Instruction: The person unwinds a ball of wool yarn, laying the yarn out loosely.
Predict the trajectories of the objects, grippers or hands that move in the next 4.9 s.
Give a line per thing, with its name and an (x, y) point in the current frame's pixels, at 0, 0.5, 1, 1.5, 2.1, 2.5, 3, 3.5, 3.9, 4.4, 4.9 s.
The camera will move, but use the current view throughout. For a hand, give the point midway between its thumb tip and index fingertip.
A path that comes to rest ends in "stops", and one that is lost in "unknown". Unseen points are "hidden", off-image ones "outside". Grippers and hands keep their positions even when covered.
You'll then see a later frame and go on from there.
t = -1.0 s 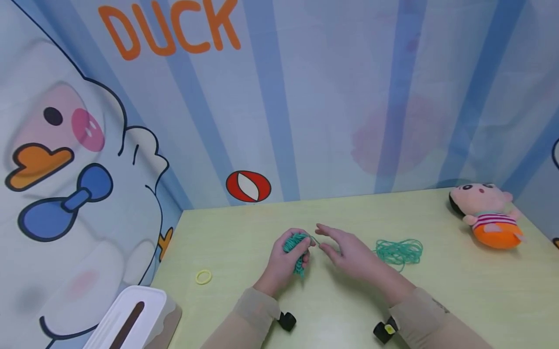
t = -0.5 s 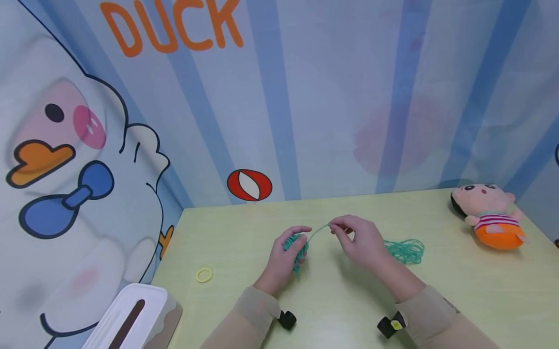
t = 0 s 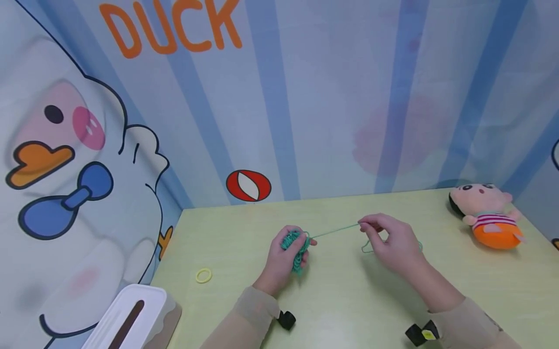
loose green yarn pile: (419, 247) (419, 247) (419, 247) (401, 252) stops
right hand: (353, 221) (386, 219) (405, 222) (411, 236) (345, 233) (311, 242) (343, 230) (377, 228) (399, 226) (412, 230) (397, 238)

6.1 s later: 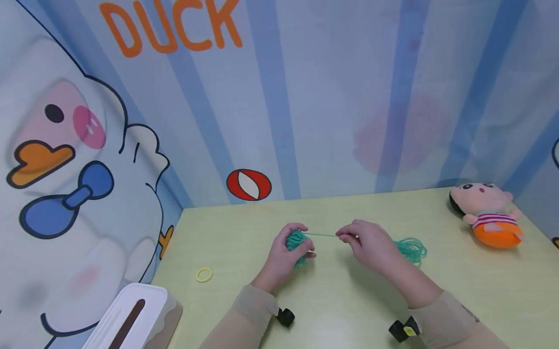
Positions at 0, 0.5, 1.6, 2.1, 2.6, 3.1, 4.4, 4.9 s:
green yarn ball: (297, 243) (296, 246) (285, 241) (296, 242) (296, 243) (297, 244) (295, 238) (297, 245)
left hand: (306, 228) (304, 228) (292, 223) (304, 228) (306, 228) (306, 231) (305, 226) (300, 230)
right hand: (334, 232) (360, 227) (410, 236) (361, 228) (313, 234) (336, 219) (404, 228) (409, 238)

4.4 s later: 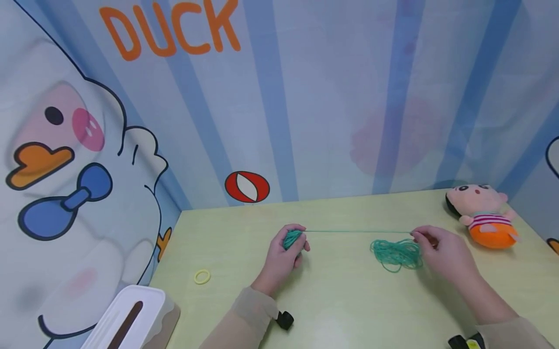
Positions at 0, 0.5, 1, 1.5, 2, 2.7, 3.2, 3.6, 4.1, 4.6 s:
right hand: (401, 229) (406, 239) (391, 244) (329, 232) (321, 233) (352, 229) (378, 226) (392, 229) (407, 242) (368, 230)

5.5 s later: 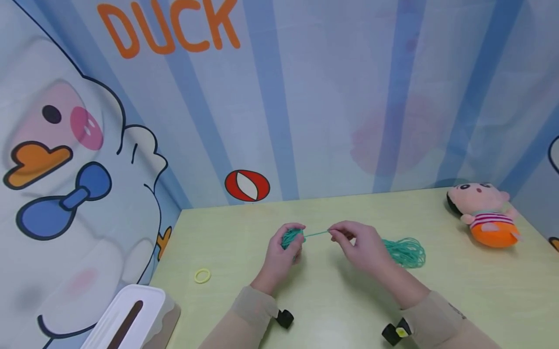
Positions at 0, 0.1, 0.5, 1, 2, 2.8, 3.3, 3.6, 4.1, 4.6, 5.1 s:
right hand: (325, 229) (331, 227) (356, 226) (386, 224) (398, 240) (309, 247) (334, 225) (351, 218) (381, 222) (405, 227) (401, 241)

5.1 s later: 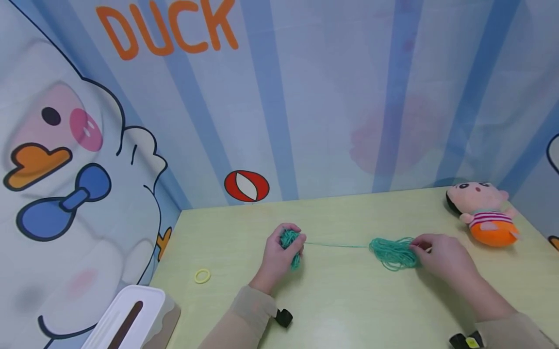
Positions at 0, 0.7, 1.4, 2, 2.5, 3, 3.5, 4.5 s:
loose green yarn pile: (394, 253) (396, 253) (396, 253) (396, 253) (396, 253) (396, 253) (392, 253) (380, 237)
right hand: (400, 241) (312, 238) (332, 239) (377, 215) (405, 225) (412, 239) (389, 249) (302, 241)

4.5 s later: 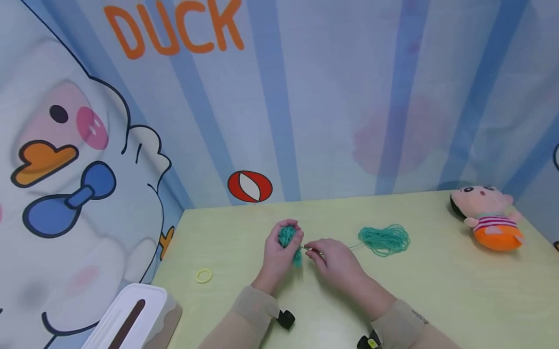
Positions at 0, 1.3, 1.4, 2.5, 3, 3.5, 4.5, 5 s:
green yarn ball: (288, 238) (285, 240) (284, 240) (297, 241) stops
left hand: (298, 223) (296, 227) (295, 226) (300, 226) (307, 230) stops
right hand: (305, 242) (393, 237) (395, 237) (314, 244) (331, 239) (362, 229) (399, 244) (343, 239)

